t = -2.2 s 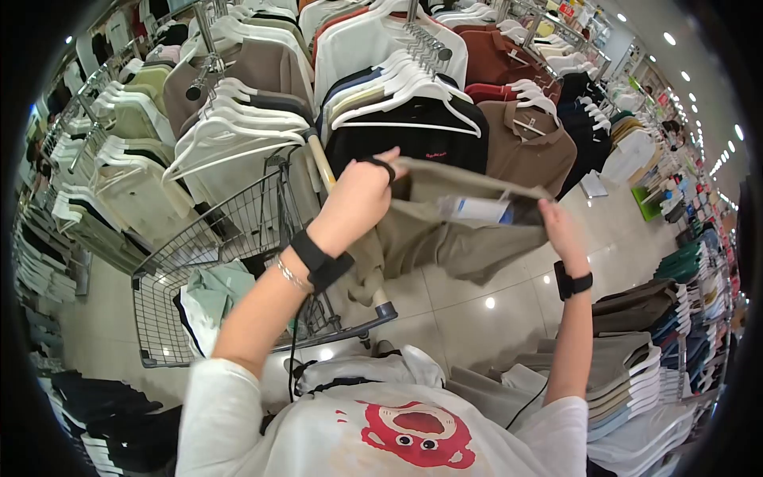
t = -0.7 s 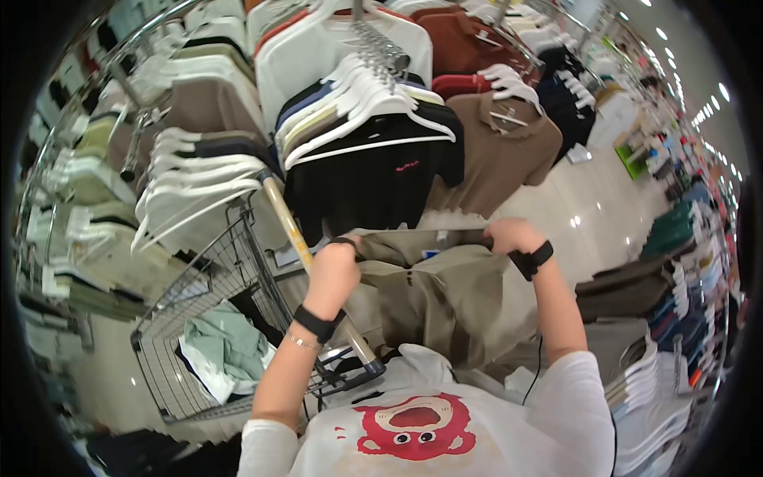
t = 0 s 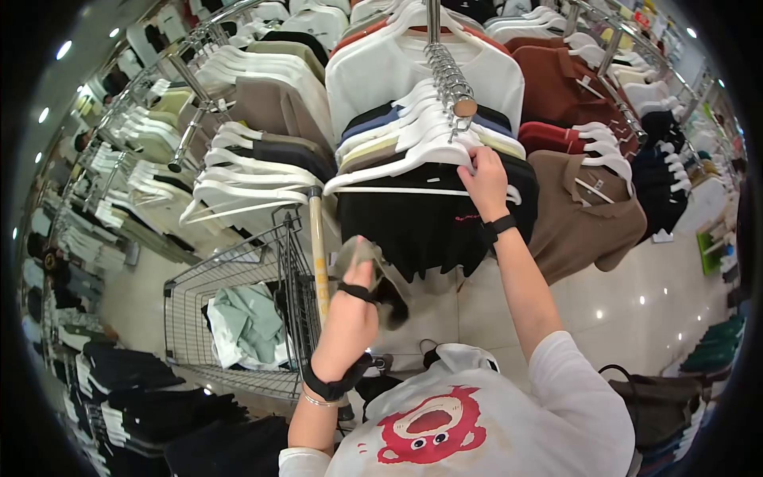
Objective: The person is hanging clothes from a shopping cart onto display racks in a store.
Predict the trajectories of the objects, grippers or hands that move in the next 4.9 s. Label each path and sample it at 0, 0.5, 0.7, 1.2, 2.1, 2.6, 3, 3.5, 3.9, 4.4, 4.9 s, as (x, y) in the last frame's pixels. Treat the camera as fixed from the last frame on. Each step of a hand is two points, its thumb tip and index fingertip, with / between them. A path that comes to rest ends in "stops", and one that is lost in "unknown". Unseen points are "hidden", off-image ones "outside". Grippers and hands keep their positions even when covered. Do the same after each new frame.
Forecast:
olive-brown T-shirt: (376, 284) (388, 280) (406, 277) (431, 308) (415, 306) (444, 298) (439, 253) (428, 229) (421, 227) (413, 233) (413, 233)
white plastic hanger: (439, 153) (554, 203) (617, 217) (537, 271) (469, 289) (469, 217) (452, 154) (449, 160) (445, 150) stops
left hand: (359, 305)/(369, 254) (367, 270)/(367, 216) (392, 274)/(394, 215) (361, 268)/(389, 251) (374, 287)/(392, 266) (405, 262)/(385, 255) (386, 298)/(370, 267) (233, 400)/(228, 392) (301, 387)/(302, 385) (328, 373)/(313, 362) (253, 367)/(248, 367)
right hand: (464, 168)/(471, 155) (557, 206)/(543, 195) (634, 217)/(612, 192) (529, 278)/(526, 266) (471, 303)/(476, 288) (524, 259)/(534, 242) (500, 191)/(512, 187) (498, 191)/(505, 183) (495, 181)/(502, 164) (280, 465)/(265, 463) (170, 470)/(163, 466)

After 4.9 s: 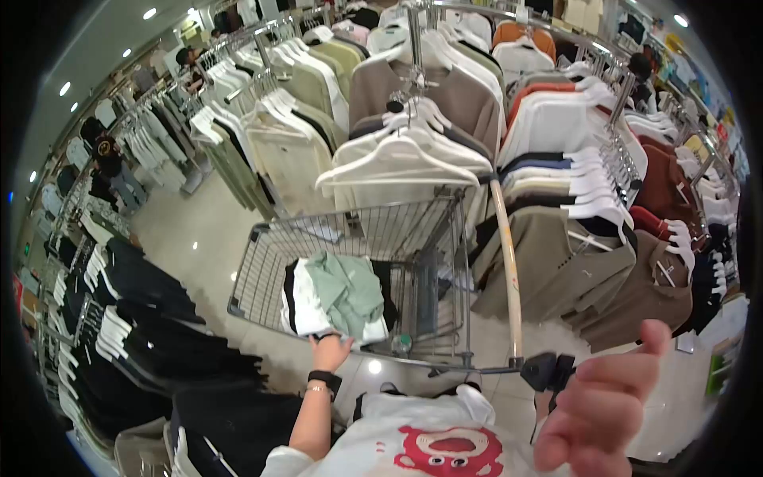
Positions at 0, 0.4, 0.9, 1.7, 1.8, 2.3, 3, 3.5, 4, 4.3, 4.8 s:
metal shopping cart: (364, 286) (351, 284) (330, 285) (295, 280) (292, 281) (272, 257) (259, 266) (256, 255) (264, 252) (270, 248) (303, 268)
sage green T-shirt: (346, 292) (346, 292) (346, 292) (346, 292) (346, 292) (346, 292) (346, 292) (346, 292) (346, 292) (346, 292) (285, 264)
white plastic hanger: (399, 153) (399, 153) (399, 153) (399, 153) (399, 153) (382, 123) (392, 114) (403, 127) (396, 134) stops
left hand: (351, 341)/(338, 339) (316, 328)/(311, 336) (291, 330)/(286, 336) (281, 323)/(277, 330) (273, 320)/(270, 326) (346, 362)/(328, 350) (270, 385)/(262, 384) (285, 349)/(279, 349) (363, 319)/(351, 300) (325, 323)/(333, 316) (317, 286)/(310, 272)
right hand: (522, 436)/(557, 418) (503, 369)/(524, 360) (445, 380)/(461, 379) (381, 345)/(395, 334) (396, 277)/(411, 256) (366, 176)/(375, 180) (395, 166)/(396, 164) (445, 180)/(449, 165) (460, 231)/(471, 210) (404, 244)/(415, 230) (404, 309)/(421, 291)

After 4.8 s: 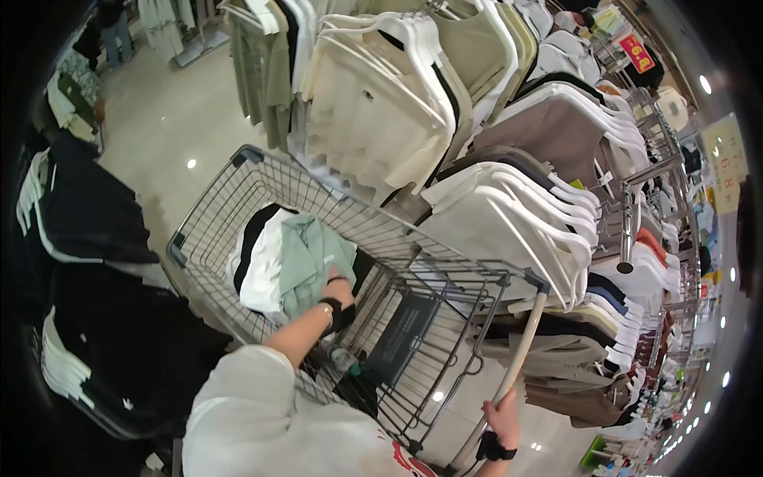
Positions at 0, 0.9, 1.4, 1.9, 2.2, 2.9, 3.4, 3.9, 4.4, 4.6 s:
metal shopping cart: (352, 292) (348, 299) (332, 358) (332, 358) (332, 358) (332, 358) (332, 358) (393, 316) (466, 335) (508, 358)
sage green T-shirt: (312, 260) (324, 270) (338, 397) (367, 474) (335, 409) (301, 378) (403, 372) (338, 318) (399, 369) (423, 426)
left hand: (350, 304)/(341, 278) (323, 264)/(324, 259) (205, 358)/(226, 352) (361, 390)/(367, 325) (308, 316)/(300, 309) (197, 400)/(220, 403) (263, 319)/(289, 298) (250, 305)/(266, 271) (354, 434)/(375, 398) outside
right hand: (487, 407)/(505, 393) (482, 393)/(511, 363) (455, 302)/(457, 291) (389, 396)/(365, 399) (372, 345)/(374, 303) (363, 299)/(364, 258) (483, 376)/(498, 344) (446, 436)/(458, 434) (447, 447)/(452, 431) (506, 415)/(511, 394)

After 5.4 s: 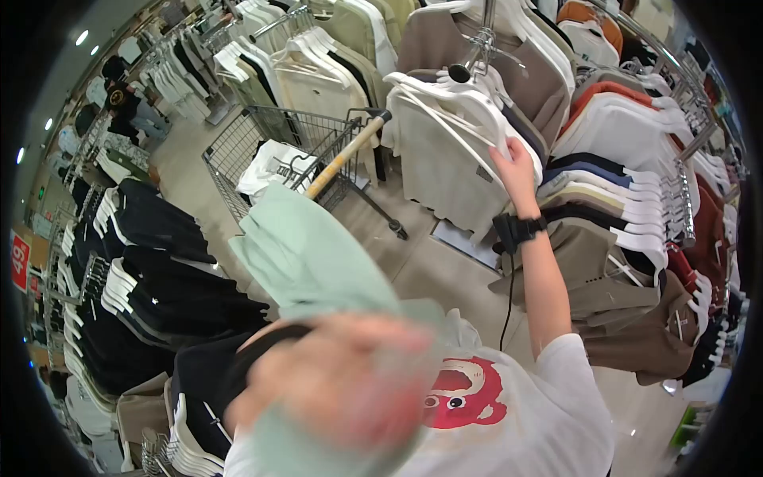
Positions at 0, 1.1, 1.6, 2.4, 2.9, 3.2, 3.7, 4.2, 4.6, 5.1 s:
metal shopping cart: (286, 161) (286, 161) (286, 161) (286, 161) (286, 161) (286, 161) (286, 161) (286, 161) (286, 161) (254, 129)
sage green T-shirt: (316, 268) (478, 266) (507, 306) (432, 248) (438, 196) (434, 180) (435, 165) (420, 165) stops
white plastic hanger: (477, 105) (572, 342) (549, 297) (464, 199) (460, 110) (458, 130) (457, 124) stops
white plastic hanger: (477, 92) (477, 92) (477, 92) (477, 92) (477, 92) (477, 92) (477, 92) (465, 97) (586, 128) (600, 168)
left hand: (373, 374)/(415, 390) (462, 170)/(501, 150) (459, 252)/(476, 225) (369, 186)/(374, 177) (398, 127)/(395, 120) (411, 130)/(409, 119) (402, 125)/(404, 101) (299, 121)/(302, 107) (218, 201)/(207, 206) (235, 218)/(236, 205)
right hand: (490, 150)/(497, 148) (565, 351)/(577, 327) (527, 306)/(541, 286) (521, 245)/(527, 232) (504, 173)/(514, 168) (485, 170)/(498, 158) (483, 183)/(498, 166) (499, 128)/(504, 117) (607, 178)/(628, 180) (631, 255)/(651, 253)

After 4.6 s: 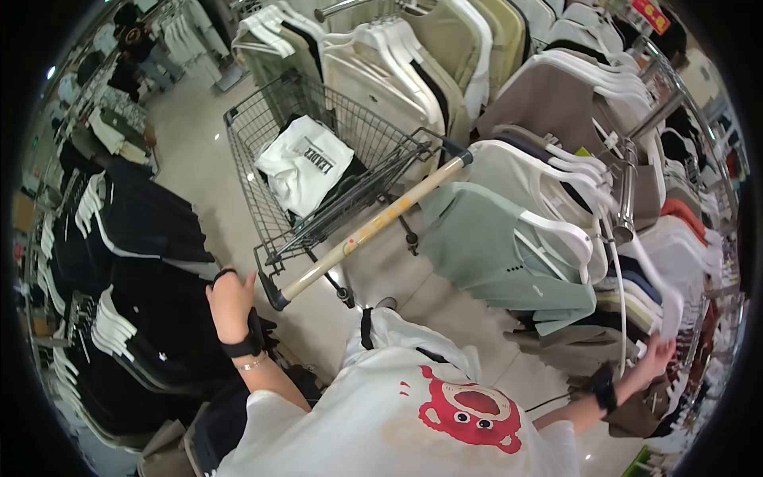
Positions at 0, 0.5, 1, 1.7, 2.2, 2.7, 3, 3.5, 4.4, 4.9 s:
metal shopping cart: (328, 173) (315, 171) (310, 180) (272, 218) (252, 228) (258, 249) (288, 241) stops
white plastic hanger: (665, 296) (663, 364) (635, 381) (558, 291) (509, 265) (487, 281) (477, 284) (443, 287) (444, 347) (439, 348)
white LEADER print T-shirt: (304, 163) (304, 163) (304, 163) (304, 163) (304, 163) (304, 163) (304, 163) (310, 212) (320, 217) (316, 214)
left hand: (253, 275)/(235, 277) (274, 288)/(271, 265) (250, 300)/(253, 300) (307, 317)/(291, 298) (296, 358)/(274, 357) (296, 412)/(276, 403) (286, 357)/(281, 355) (284, 228)/(274, 224) (283, 241)/(281, 229) (272, 235)/(273, 243)
right hand: (657, 333)/(668, 332) (647, 413)/(658, 409) (647, 421)/(652, 415) (558, 301)/(567, 291) (507, 271)/(516, 260) (485, 289)/(492, 276) (474, 291)/(479, 275) (450, 298)/(453, 282) (459, 368)/(469, 360) (451, 370)/(462, 364)

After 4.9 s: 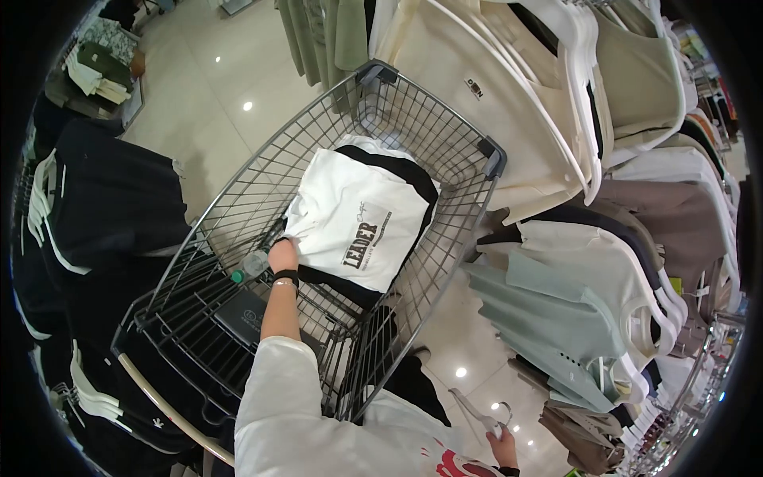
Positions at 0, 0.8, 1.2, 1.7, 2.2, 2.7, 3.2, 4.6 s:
white plastic hanger: (491, 425) (482, 428) (485, 438) (487, 425) (484, 408) (567, 390) outside (536, 457)
white LEADER print T-shirt: (355, 219) (346, 234) (349, 225) (348, 234) (354, 253) outside outside outside
left hand: (291, 239)/(290, 248) (294, 264)/(286, 255) (309, 264)/(294, 244) (314, 267)/(312, 284) (318, 277)/(313, 284) (475, 453)/(454, 449) outside outside
right hand: (488, 435)/(496, 426) (481, 437)/(489, 428) (483, 444)/(493, 436) (483, 433)/(489, 425) (477, 413)/(486, 400) (556, 407)/(563, 385) outside (506, 474)/(523, 456)

